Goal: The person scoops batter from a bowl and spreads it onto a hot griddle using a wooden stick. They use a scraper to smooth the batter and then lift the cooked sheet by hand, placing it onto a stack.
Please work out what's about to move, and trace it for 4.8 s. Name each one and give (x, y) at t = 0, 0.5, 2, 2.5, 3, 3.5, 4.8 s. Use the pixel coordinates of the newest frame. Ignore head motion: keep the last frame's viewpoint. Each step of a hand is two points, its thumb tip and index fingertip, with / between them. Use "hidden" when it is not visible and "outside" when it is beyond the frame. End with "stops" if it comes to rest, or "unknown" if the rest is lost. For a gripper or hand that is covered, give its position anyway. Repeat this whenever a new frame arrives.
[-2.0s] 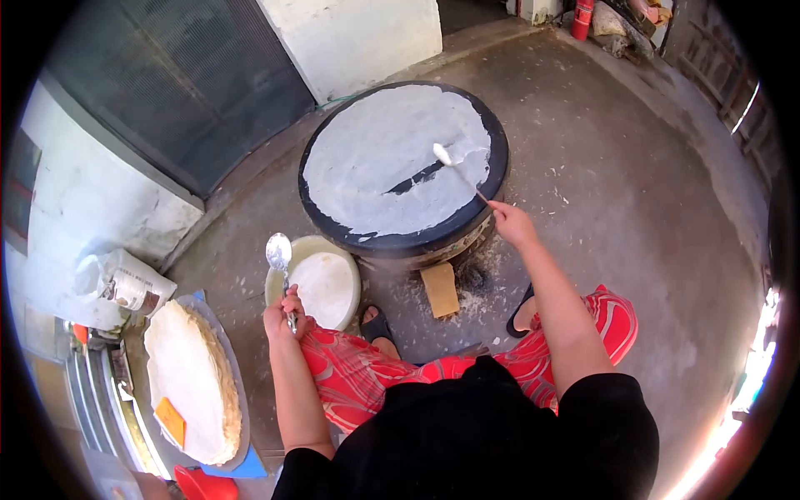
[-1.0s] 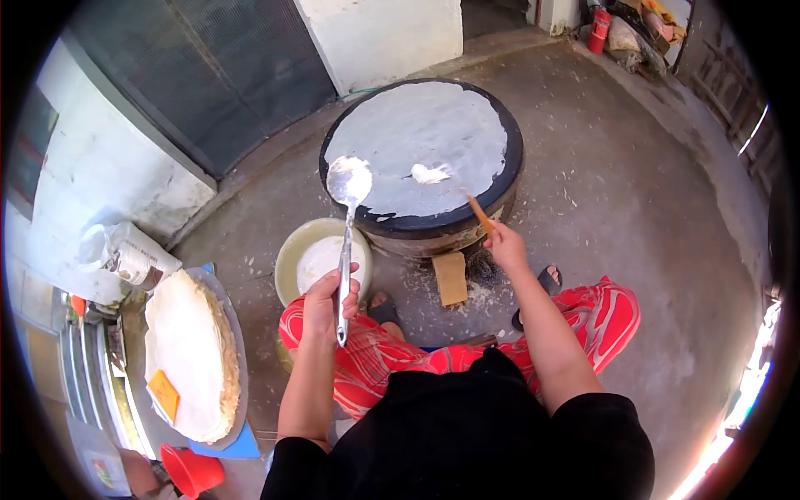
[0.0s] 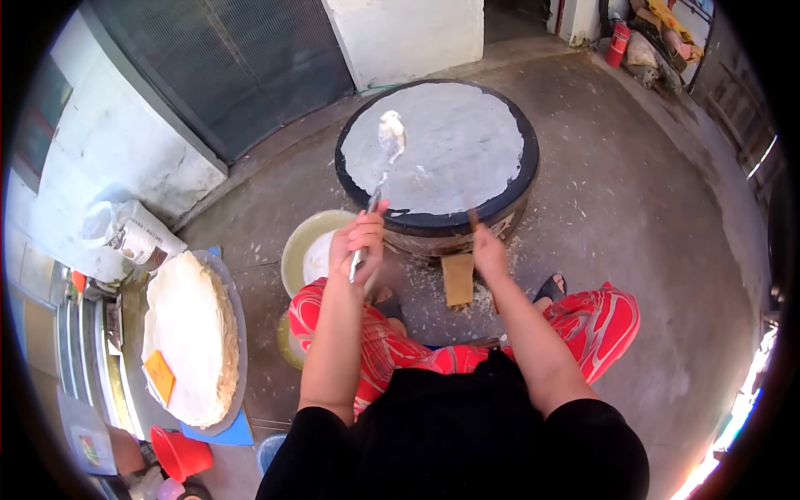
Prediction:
long wooden spreading stick: (472, 216) (507, 215) (483, 239) (465, 225) (512, 231) (458, 210) (429, 184)
metal ladle: (379, 187) (289, 265) hidden hidden hidden hidden (323, 274)
left hand: (363, 214)/(385, 203) (279, 284)/(292, 282) (308, 311)/(315, 308) (299, 309)/(305, 305) (282, 282)/(283, 275) (320, 201)/(320, 193) (347, 170)/(352, 167)
right hand: (477, 232)/(475, 227) (508, 234)/(515, 209) (498, 265)/(495, 250) (482, 267)/(479, 248) (510, 255)/(513, 236) (480, 255)/(479, 230) (451, 209)/(445, 202)

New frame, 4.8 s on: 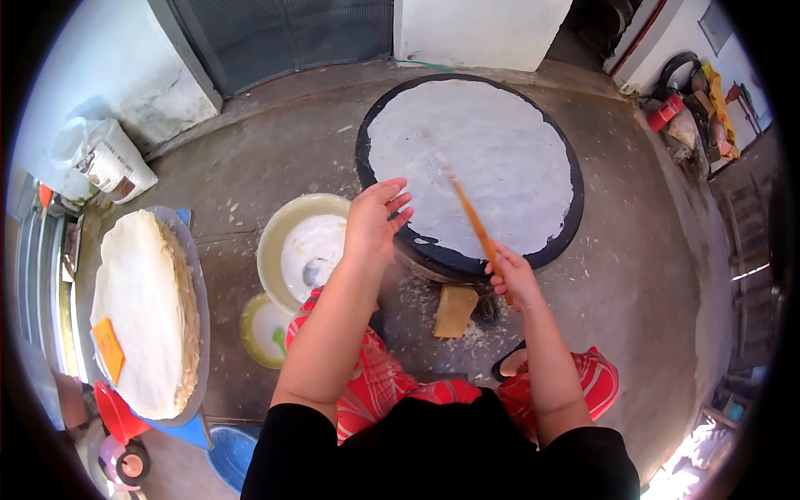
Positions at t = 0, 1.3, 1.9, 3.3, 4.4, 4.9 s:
long wooden spreading stick: (472, 219) (534, 235) (471, 253) (356, 235) (346, 246) (346, 246)
left hand: (394, 186)/(399, 181) (403, 190)/(410, 186) (411, 201)/(416, 196) (412, 208)/(420, 197) (122, 356)/(123, 353) (123, 360)/(124, 361)
right hand: (490, 258)/(484, 245) (532, 280)/(536, 260) (498, 318)/(494, 298) (385, 283)/(387, 270) (446, 351)/(443, 343) (443, 357)/(442, 348)

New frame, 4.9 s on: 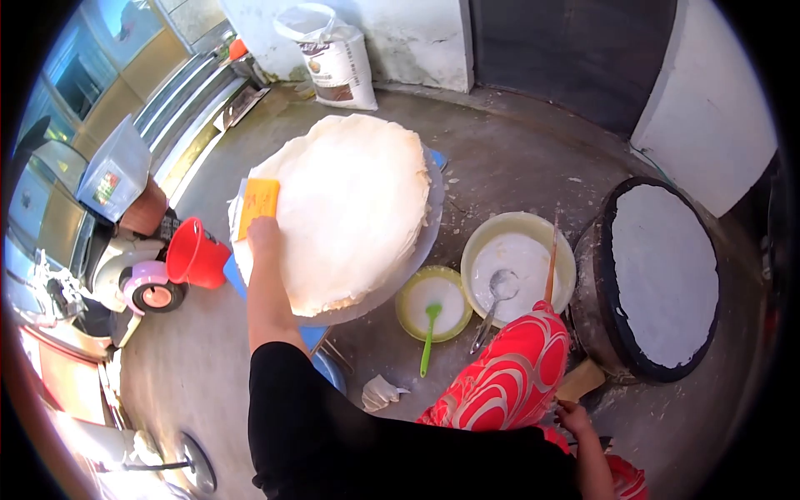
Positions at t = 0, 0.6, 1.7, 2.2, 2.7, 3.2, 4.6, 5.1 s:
orange plastic scraper: (256, 206) (532, 222) (719, 328) (723, 252) (653, 169) (627, 350) (654, 374) (660, 347)
left hand: (270, 227)/(269, 228) (447, 238)/(462, 224) (581, 338)/(579, 309) (600, 304)/(592, 285) (589, 309)/(579, 290) (573, 337)/(560, 314) (559, 340)/(563, 319) (636, 312)/(664, 292)
right hand: (558, 411)/(559, 404) (607, 345)/(635, 320) (721, 336)/(734, 335) (729, 261)/(736, 249) (662, 172)/(655, 154) (606, 358)/(607, 359) (641, 394)/(648, 381) (647, 367)/(652, 354)

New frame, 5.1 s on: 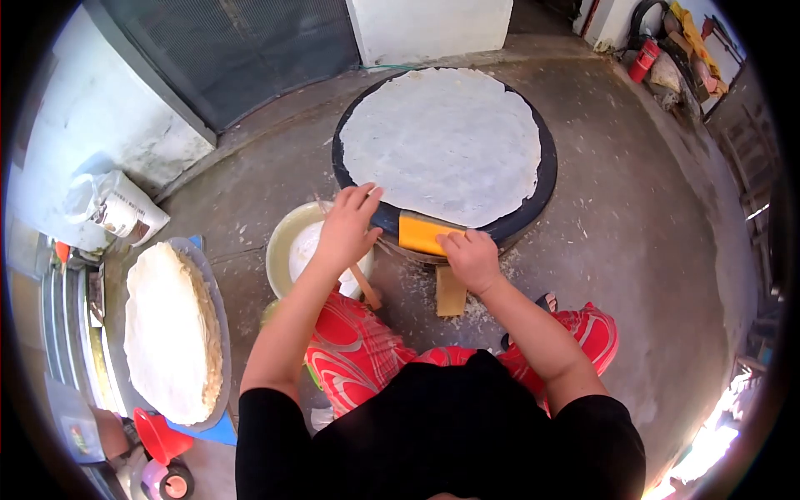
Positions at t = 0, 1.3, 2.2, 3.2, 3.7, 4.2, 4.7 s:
orange plastic scraper: (429, 235) (414, 181) (470, 276) (400, 124) (146, 203) (244, 324) (300, 233)
large thin round pancake sheet: (440, 146) (445, 125) (439, 157) (235, 141) (70, 231) (157, 342) (173, 336)
left hand: (375, 230)/(382, 191) (416, 139)/(417, 139) (384, 234)/(393, 219) (149, 113)/(151, 105) (37, 295)/(34, 288) (180, 416)/(176, 409) (182, 422)/(177, 414)
right hand: (453, 252)/(445, 239) (425, 191)/(425, 188) (499, 288)/(494, 266) (389, 58)/(411, 10) (73, 177)/(74, 166) (190, 307)/(175, 297) (263, 203)/(268, 195)

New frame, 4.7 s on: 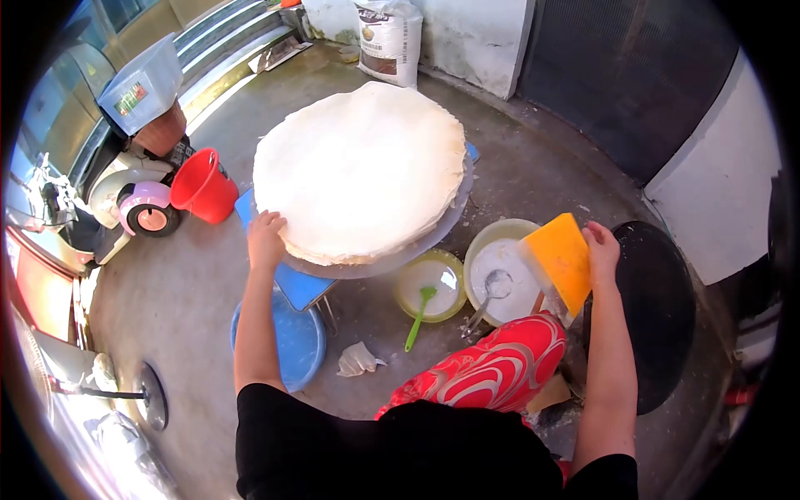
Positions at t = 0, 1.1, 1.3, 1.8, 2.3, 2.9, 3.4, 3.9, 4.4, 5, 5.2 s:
long wooden spreading stick: (539, 301) (539, 301) (536, 295) (644, 282) (649, 347) (654, 373) (579, 330) (519, 306) (469, 298) stops
orange plastic scraper: (559, 262) (425, 158) stops
green plastic brush: (419, 316) (419, 316) (419, 316) (419, 316) (419, 316) (419, 316) (419, 316) (423, 303) (434, 301) (425, 295) (419, 290)
left hand: (276, 232)/(282, 222) (406, 171)/(420, 174) (421, 231)/(423, 223) (449, 295)/(451, 290) (464, 319)/(466, 315) (464, 329)/(468, 326) (452, 324)/(456, 320) (421, 336)/(413, 316) (421, 329)/(421, 332) (421, 320)/(421, 322) (412, 316)/(415, 322)
right hand: (587, 228)/(589, 225) (557, 325)/(555, 325) (527, 340)/(518, 344) (633, 320)/(644, 308) (624, 375)/(638, 367) (632, 396)/(644, 389) (598, 380)/(610, 362) (554, 328)/(552, 317) (497, 312)/(492, 306) stops

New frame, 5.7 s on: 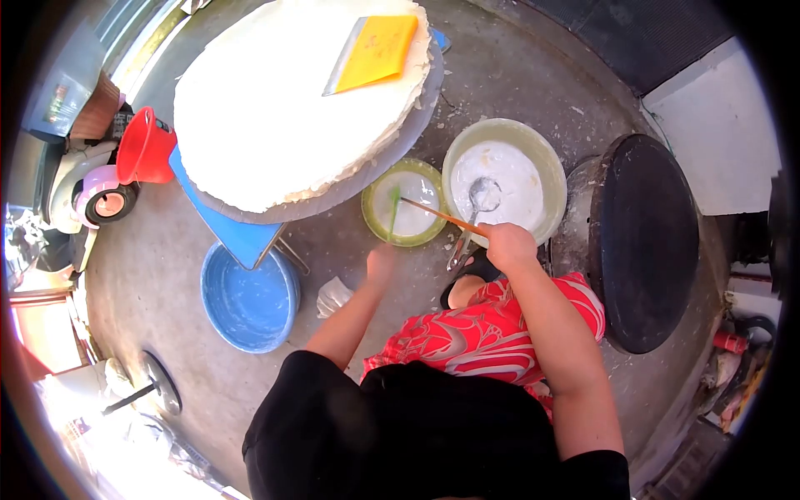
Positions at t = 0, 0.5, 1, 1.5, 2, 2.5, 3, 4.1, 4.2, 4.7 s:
long wooden spreading stick: (452, 220) (481, 214) (536, 199) (617, 251) (615, 264) (616, 260) (624, 259) (626, 262) (630, 265) (642, 285)
metal ladle: (474, 216) (474, 216) (474, 216) (478, 216) (478, 189) (491, 168) (501, 167) (485, 157) (476, 163) (480, 234)
left hand: (388, 244)/(391, 250) (395, 246)/(393, 249) (450, 232)/(452, 240) (475, 225)/(480, 236) (466, 216)/(461, 211) (484, 190)/(477, 186) (492, 188)/(483, 184) (471, 179)/(469, 159) (463, 191)/(455, 174) (478, 240)/(480, 244)
right hand: (492, 243)/(483, 233) (521, 244)/(510, 229) (591, 252)/(584, 232) (631, 342)/(633, 326) (623, 347)/(627, 331) (622, 347)/(629, 329) (628, 352)/(635, 335) (627, 350)/(635, 334) (628, 354)/(636, 338) (629, 373)/(637, 360)

